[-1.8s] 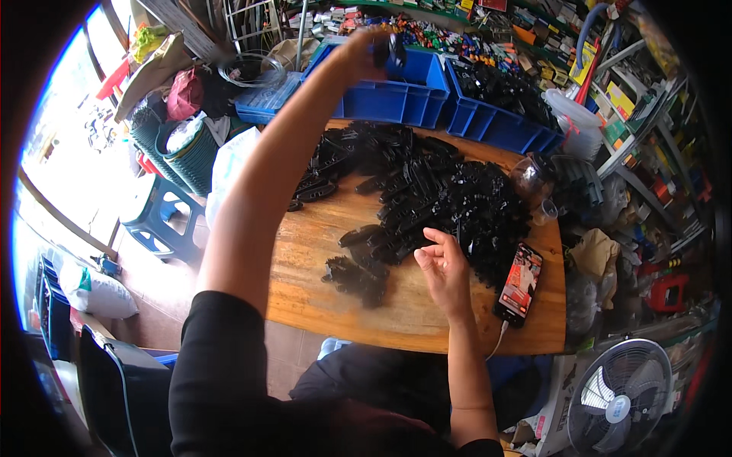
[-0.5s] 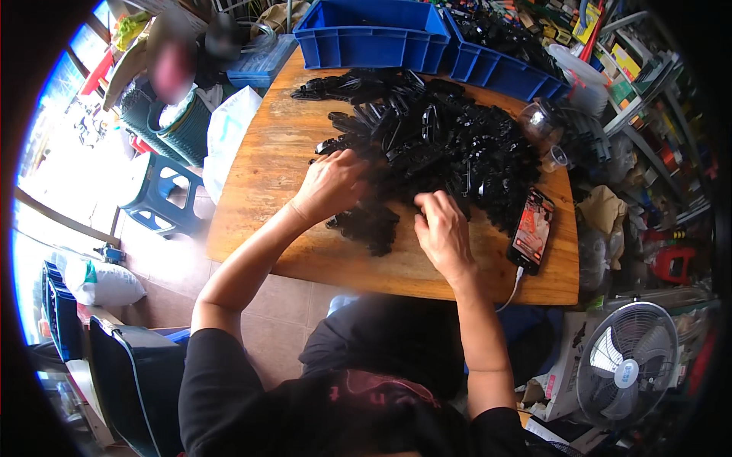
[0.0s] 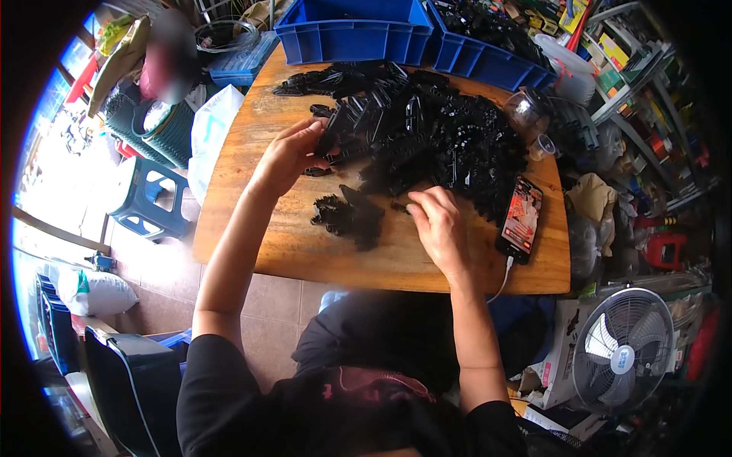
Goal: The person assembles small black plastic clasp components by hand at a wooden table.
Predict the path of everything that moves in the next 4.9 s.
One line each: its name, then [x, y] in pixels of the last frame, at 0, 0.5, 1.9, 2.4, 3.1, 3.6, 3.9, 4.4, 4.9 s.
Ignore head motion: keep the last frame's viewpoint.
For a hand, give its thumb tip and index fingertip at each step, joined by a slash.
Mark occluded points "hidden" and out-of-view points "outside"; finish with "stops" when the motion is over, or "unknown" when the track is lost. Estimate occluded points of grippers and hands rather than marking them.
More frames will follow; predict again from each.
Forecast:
black plastic clasp: [333, 130] [374, 160] [401, 215] [300, 149] [292, 181] [331, 169] [370, 183] [380, 191] [386, 210]
black plastic clasp: [317, 171] [317, 171] [317, 171] [317, 171] [313, 176] [372, 178] [410, 192] [410, 198] [412, 200]
small black plastic insert: [400, 208] [418, 208] hidden hidden hidden hidden hidden hidden hidden
small black plastic insert: hidden hidden hidden hidden hidden [406, 210] [427, 196] [417, 207] hidden
left hand: [323, 132]/[334, 125] [354, 153]/[375, 152] [403, 223]/[401, 206] [314, 165]/[313, 151] [304, 185]/[307, 169] [351, 192]/[372, 172] [389, 213]/[407, 185] [398, 224]/[410, 195] [401, 233]/[401, 201]
right hand: [415, 207]/[414, 198] [423, 215]/[426, 204] [409, 219]/[412, 203] [402, 197]/[401, 190] [377, 244]/[374, 237] [413, 215]/[411, 207] [428, 209]/[432, 196] [421, 211]/[421, 200] [407, 217]/[410, 206]

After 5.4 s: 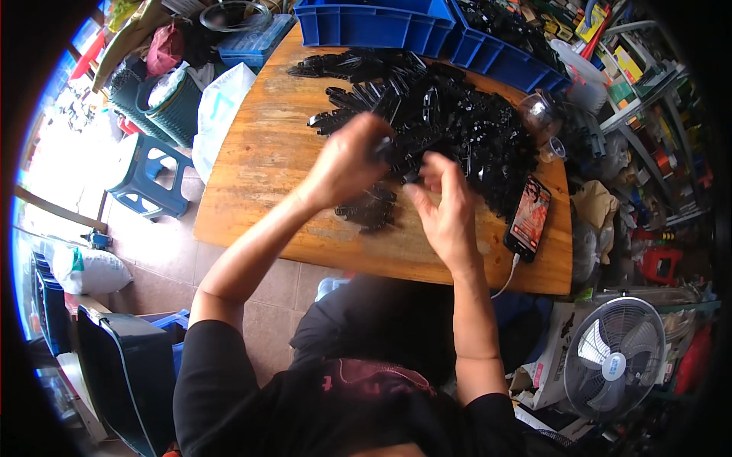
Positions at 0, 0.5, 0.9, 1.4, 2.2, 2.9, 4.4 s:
black plastic clasp: [381, 149] [365, 134] [353, 124] [394, 178] [378, 6] hidden hidden
black plastic clasp: [391, 152] [377, 136] [366, 124] [406, 176] [384, 5] hidden hidden
left hand: [380, 156]/[384, 130] [349, 149]/[361, 131] [374, 144]/[372, 131] [408, 201]/[409, 166] outside [352, 138]/[363, 120] [403, 217]/[417, 193]
right hand: [410, 191]/[420, 171] [396, 218]/[397, 212] [424, 203]/[423, 196] [419, 197]/[423, 190] [394, 199]/[394, 191] [409, 206]/[406, 188] [413, 202]/[424, 176]

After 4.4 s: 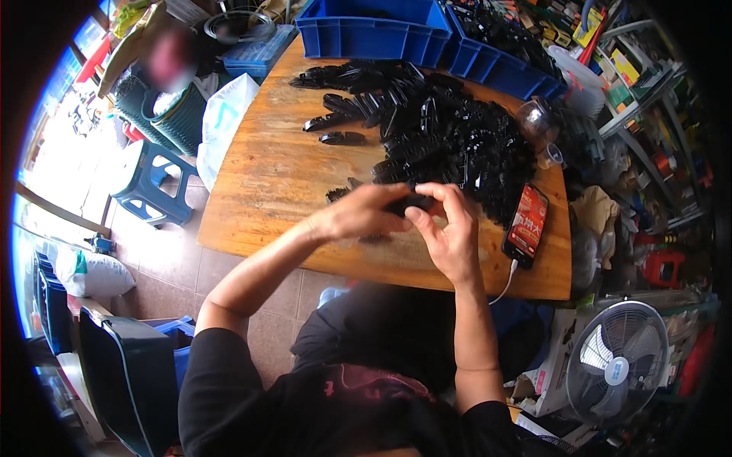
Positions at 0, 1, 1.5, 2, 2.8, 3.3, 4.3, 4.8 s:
black plastic clasp: [409, 203] [343, 130] [323, 121] [340, 165] [350, 168] [392, 196] [300, 95] [363, 152]
black plastic clasp: [343, 138] [358, 138] [345, 125] [383, 195] [389, 195] [413, 202] [308, 93] [375, 149]
black plastic clasp: hidden hidden hidden [324, 122] [324, 122] [324, 122] [324, 122] [396, 161]
left hand: [402, 224]/[415, 201] [346, 140]/[337, 129] [339, 139]/[339, 124] [358, 186]/[362, 183] [373, 199]/[380, 179] [406, 229]/[417, 203] [316, 110]/[312, 100] [384, 178]/[385, 159]
right hand: [410, 209]/[422, 184] [387, 219]/[388, 215] [391, 224]/[391, 211] [401, 224]/[402, 219] [409, 226]/[409, 213] [420, 214]/[419, 208] [432, 209]/[433, 196] [442, 214]/[445, 195]

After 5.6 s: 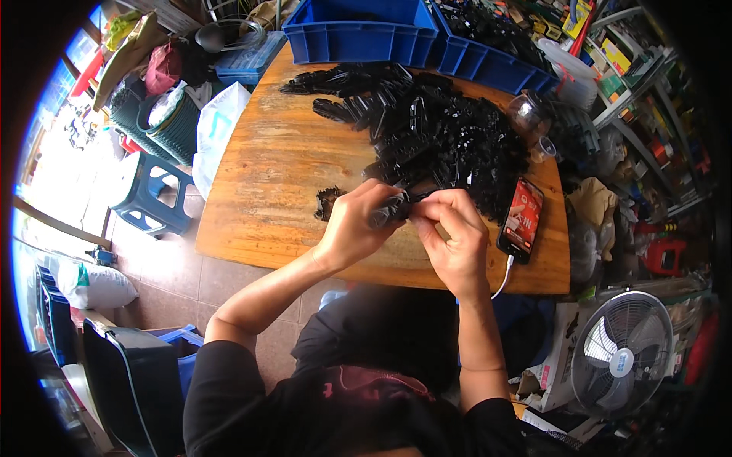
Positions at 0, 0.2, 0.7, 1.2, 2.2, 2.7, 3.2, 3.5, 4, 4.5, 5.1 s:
black plastic clasp: [387, 211] [387, 212] [369, 218] [367, 209] [378, 210] [378, 211] outside hidden hidden hidden hidden
black plastic clasp: [393, 208] [396, 209] [375, 215] [378, 208] [389, 211] [385, 210] outside hidden hidden hidden hidden
black plastic clasp: [409, 202] [415, 204] [403, 210] [401, 212] [407, 215] [410, 208] outside hidden hidden hidden hidden
left hand: [399, 221]/[402, 193] [399, 225]/[403, 200] [395, 232]/[395, 204] [393, 234]/[397, 205] [401, 244]/[409, 210] [397, 229]/[394, 202] outside [371, 69]/[365, 59] [352, 91]/[353, 83] [370, 162]/[367, 150] [383, 166]/[383, 141]
right hand: [420, 216]/[419, 207] [422, 217]/[422, 208] [422, 211]/[424, 208] [411, 224]/[415, 219] [419, 218]/[422, 213] [406, 219]/[415, 193] [423, 194]/[428, 174] [420, 196]/[423, 186] [528, 226]/[525, 225] [430, 189]/[431, 182] [439, 198]/[445, 186]

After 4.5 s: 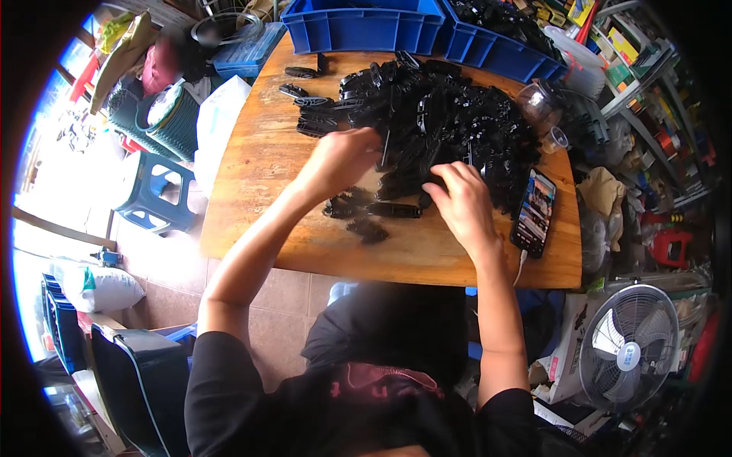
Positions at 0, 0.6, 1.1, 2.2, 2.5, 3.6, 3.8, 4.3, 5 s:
black plastic clasp: hidden [384, 144] [418, 177] [415, 185] [407, 194] [447, 211] [448, 218] [405, 173] [415, 188]
black plastic clasp: [395, 210] [395, 210] [395, 210] [395, 210] [395, 210] [395, 210] [395, 210] [442, 196] [453, 203]
left hand: [374, 156]/[370, 143] [388, 160]/[387, 134] [407, 178]/[422, 158] [416, 202]/[423, 171] [399, 203]/[409, 176] [427, 212]/[467, 186] [425, 219]/[463, 198] [426, 183]/[436, 191] [437, 207]/[435, 204]
right hand: [437, 183]/[438, 175] [447, 193]/[453, 180] [438, 189]/[445, 179] [428, 193]/[439, 180] [417, 201]/[433, 185] [448, 220]/[456, 205] [450, 225]/[458, 214] [481, 217]/[494, 201] [440, 221]/[444, 216]

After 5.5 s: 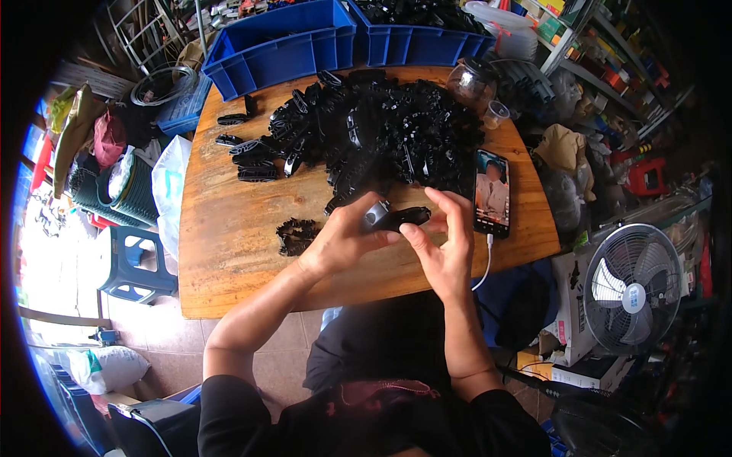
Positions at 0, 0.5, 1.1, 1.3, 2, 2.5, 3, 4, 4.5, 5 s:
black plastic clasp: [375, 215] [351, 210] [341, 196] [337, 192] [325, 175] [339, 183] [345, 189] [349, 203] [241, 144] [237, 145]
black plastic clasp: [407, 217] [373, 212] [357, 198] [352, 192] [332, 174] [348, 182] [354, 188] [365, 202] [254, 128] [251, 130]
black plastic clasp: hidden hidden hidden hidden [356, 204] [360, 219] [369, 225] [391, 195] [270, 132] [272, 134]
left hand: [397, 237]/[386, 214] [375, 231]/[372, 207] [335, 216]/[348, 203] [336, 220]/[350, 209] [352, 191]/[359, 185] [365, 200]/[368, 192] [372, 208]/[371, 196] [379, 226]/[375, 194] [290, 144]/[279, 127] [269, 141]/[269, 131]
right hand: [415, 220]/[426, 204] [400, 224]/[411, 202] [408, 192]/[405, 180] [414, 184]/[412, 173] [414, 215]/[416, 202] [374, 226]/[372, 206] [381, 228]/[384, 217] [391, 205]/[405, 185] [316, 216]/[320, 180] [308, 268]/[304, 253]

